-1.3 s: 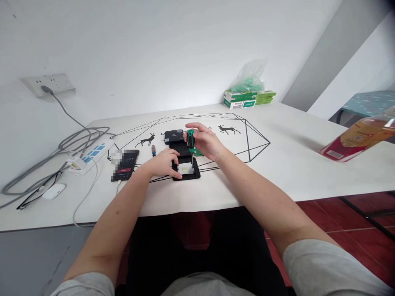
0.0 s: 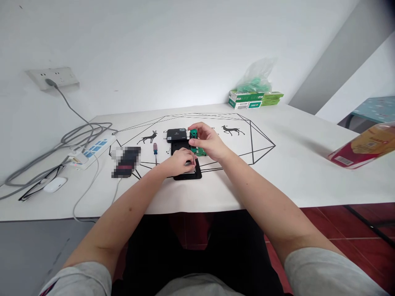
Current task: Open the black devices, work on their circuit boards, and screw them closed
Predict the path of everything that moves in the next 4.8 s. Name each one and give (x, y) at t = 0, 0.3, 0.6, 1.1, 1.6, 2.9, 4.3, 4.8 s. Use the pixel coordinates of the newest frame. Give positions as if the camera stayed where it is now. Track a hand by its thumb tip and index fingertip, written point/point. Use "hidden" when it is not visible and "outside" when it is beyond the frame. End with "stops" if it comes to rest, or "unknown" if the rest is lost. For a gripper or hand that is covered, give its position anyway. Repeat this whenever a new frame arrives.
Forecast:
green and black screwdriver: (194, 142) (193, 142) (195, 141) (210, 126) hidden (225, 136) stops
left hand: (193, 166)/(194, 169) (195, 167)/(194, 169) (192, 166)/(194, 168) (182, 156)/(180, 159) (166, 149)/(165, 152) (161, 149)/(166, 150) (163, 151)/(167, 154) (167, 151)/(168, 156)
right hand: (188, 142)/(189, 130) (194, 139)/(190, 129) (191, 142)/(190, 124) (209, 118)/(214, 111) unknown

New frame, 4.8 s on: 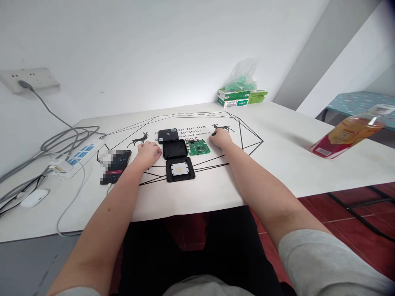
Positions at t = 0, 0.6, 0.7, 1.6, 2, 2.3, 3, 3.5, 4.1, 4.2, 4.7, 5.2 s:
silver metal plate: (180, 169) (180, 169) (180, 169) (178, 168) (200, 159) (198, 162) (201, 164) stops
green circuit board: (199, 147) (199, 147) (199, 147) (199, 147) (199, 147) (199, 147) (194, 147) (190, 137) (171, 149) (171, 148) (172, 150) (176, 149)
left hand: (159, 153)/(160, 158) (155, 152)/(160, 150) (160, 153)/(164, 149) (172, 176)/(172, 159) (174, 163)/(172, 159) (174, 166)/(172, 159) (169, 155)/(167, 152) (169, 155)/(167, 151) (170, 157)/(166, 147) (170, 156)/(167, 147) stops
right hand: (213, 139)/(213, 136) (213, 138)/(215, 132) (213, 137)/(215, 132) (181, 173)/(170, 163) (207, 166)/(197, 160) (203, 169)/(195, 162) (201, 156)/(200, 157) (199, 137)/(199, 138) (178, 151)/(176, 152) (178, 152)/(176, 153) (178, 153)/(179, 149) (184, 154)/(187, 151)

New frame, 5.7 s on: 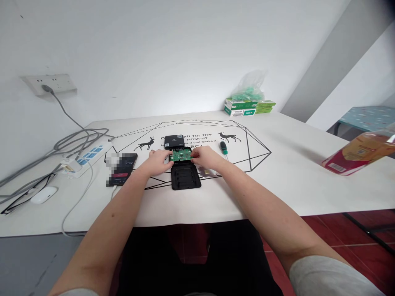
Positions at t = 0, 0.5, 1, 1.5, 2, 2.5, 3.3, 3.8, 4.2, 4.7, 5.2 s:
green and black screwdriver: (224, 150) (224, 150) (224, 150) (224, 150) (224, 150) (224, 150) (224, 150) (224, 150) (224, 145) (198, 134) (195, 137)
silver metal plate: (207, 173) (207, 173) (207, 173) (207, 173) (207, 173) (206, 168) (183, 176) stops
left hand: (171, 161)/(173, 155) (171, 162)/(173, 153) (171, 161)/(174, 156) (172, 162)/(174, 157) (170, 162)/(172, 158) (168, 172)/(162, 163) (161, 157)/(164, 159) (161, 155)/(162, 159) unknown
right hand: (193, 160)/(191, 159) (193, 161)/(193, 160) (191, 163)/(192, 157) (191, 163)/(192, 158) (199, 170)/(200, 161) (209, 177)/(207, 165) (185, 185)/(185, 176) (186, 182)/(183, 173) (217, 148)/(224, 142) (196, 133)/(206, 117) (191, 138)/(200, 118)

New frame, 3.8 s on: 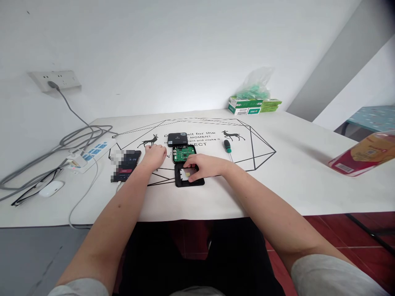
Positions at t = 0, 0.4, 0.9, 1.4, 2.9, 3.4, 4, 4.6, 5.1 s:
green and black screwdriver: (228, 148) (227, 143) (202, 132) (200, 134) (181, 149) (184, 149) (186, 148) stops
right hand: (189, 179)/(186, 171) (220, 147)/(227, 141) (200, 131)/(210, 115) (195, 135)/(205, 116) (182, 149)/(176, 133) (185, 146)/(181, 137) (183, 147)/(186, 137) (192, 142)/(182, 134) (185, 146)/(191, 139)

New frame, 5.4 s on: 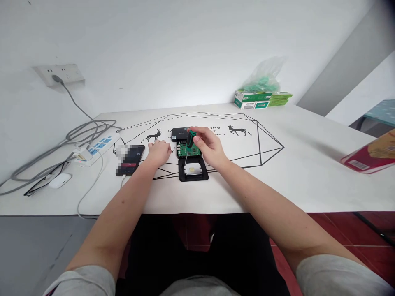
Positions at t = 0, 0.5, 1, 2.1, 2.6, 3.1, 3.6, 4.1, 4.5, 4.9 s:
green and black screwdriver: (189, 141) (190, 141) (191, 140) (186, 143) (185, 141) (186, 140) (201, 129) (200, 129) (196, 130) (193, 132)
left hand: (169, 149)/(170, 152) (173, 143)/(172, 151) (178, 145)/(176, 149) (181, 146)/(175, 151) (183, 148)/(177, 152) unknown
right hand: (194, 138)/(190, 131) (195, 135)/(188, 128) (187, 137)/(191, 130) (179, 139)/(184, 133) (184, 133)/(181, 129) (179, 141)/(181, 129) (198, 125)/(205, 111) (198, 125)/(203, 111) (192, 130)/(196, 114) (191, 134)/(191, 117)

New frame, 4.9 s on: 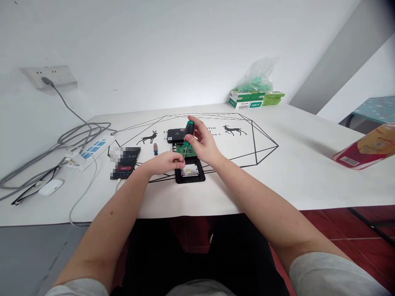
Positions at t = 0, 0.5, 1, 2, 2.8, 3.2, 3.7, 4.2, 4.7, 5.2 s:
green and black screwdriver: (188, 133) (180, 148) (179, 152) (184, 151) stops
left hand: (185, 168)/(180, 169) (181, 178)/(183, 178) (180, 177)/(183, 177) (161, 151)/(164, 152) (166, 152)/(168, 154) stops
right hand: (185, 135)/(185, 118) (176, 151)/(172, 136) (178, 155)/(170, 142) (184, 145)/(178, 139) (180, 148)/(187, 139) (185, 144)/(176, 139) (181, 145)/(186, 140) (182, 145)/(180, 139) (185, 141)/(179, 138) (183, 144)/(186, 140)

